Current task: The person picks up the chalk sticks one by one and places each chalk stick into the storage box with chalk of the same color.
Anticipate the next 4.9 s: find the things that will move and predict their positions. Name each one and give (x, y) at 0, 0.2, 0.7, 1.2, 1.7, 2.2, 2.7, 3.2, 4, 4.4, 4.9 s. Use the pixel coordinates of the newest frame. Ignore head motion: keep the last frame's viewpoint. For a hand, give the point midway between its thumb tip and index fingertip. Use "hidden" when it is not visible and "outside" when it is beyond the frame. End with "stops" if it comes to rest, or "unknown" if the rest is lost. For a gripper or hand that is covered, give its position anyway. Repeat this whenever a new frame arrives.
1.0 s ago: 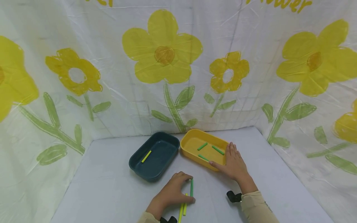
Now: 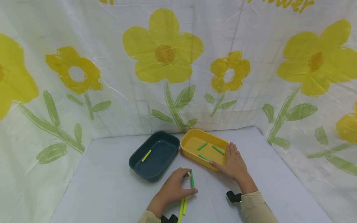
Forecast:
green chalk stick: (192, 180) (192, 178) (193, 174) (193, 171) (195, 165) (196, 163) (197, 161) (198, 159) (199, 156) (199, 153) (199, 152)
left hand: (193, 180) (192, 178) (193, 174) (194, 171) (196, 166) (197, 163) (197, 161) (198, 159) (199, 156) (199, 154) (199, 152)

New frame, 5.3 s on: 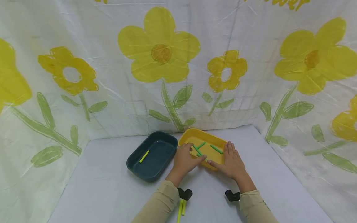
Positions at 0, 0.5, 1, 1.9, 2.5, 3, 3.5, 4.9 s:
left hand: (197, 151) (198, 152) (195, 155) (182, 154) (168, 151) (157, 153) (152, 156) (146, 158)

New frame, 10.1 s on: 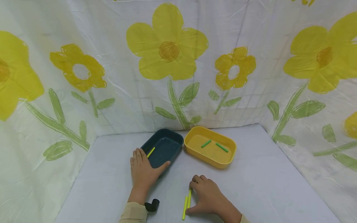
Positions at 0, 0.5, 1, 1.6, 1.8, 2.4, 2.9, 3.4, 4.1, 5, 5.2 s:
yellow chalk stick: (190, 199) (190, 199) (189, 199) (189, 197) (188, 194) (187, 181) (188, 167) (186, 159) (179, 152) (175, 151) (175, 151)
right hand: (185, 202) (185, 202) (185, 202) (185, 200) (183, 195) (183, 182) (185, 169) (182, 160) (175, 154) (172, 152) (172, 152)

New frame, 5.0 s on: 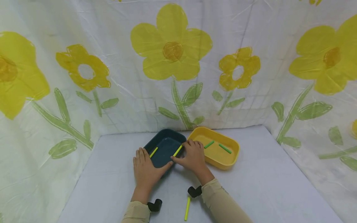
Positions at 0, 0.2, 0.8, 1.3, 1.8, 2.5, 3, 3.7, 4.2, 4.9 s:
yellow chalk stick: (178, 151) (178, 151) (162, 146) stops
right hand: (175, 152) (175, 152) (175, 153) (178, 154) (179, 156) (178, 163) (179, 167) (181, 175) (180, 185) (181, 199)

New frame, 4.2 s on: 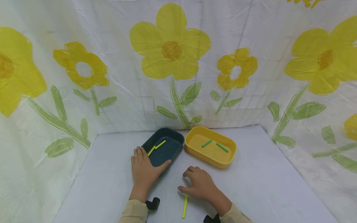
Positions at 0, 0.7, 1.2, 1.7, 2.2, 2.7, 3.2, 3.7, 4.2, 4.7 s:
yellow chalk stick: (185, 207) (185, 207) (185, 207) (185, 207) (186, 205) (185, 205) (185, 206) (186, 205) (186, 204) (185, 199)
right hand: (178, 184) (179, 197) (180, 201) (181, 203) (181, 205) (180, 207) (180, 208) (180, 208) (180, 207) (180, 201)

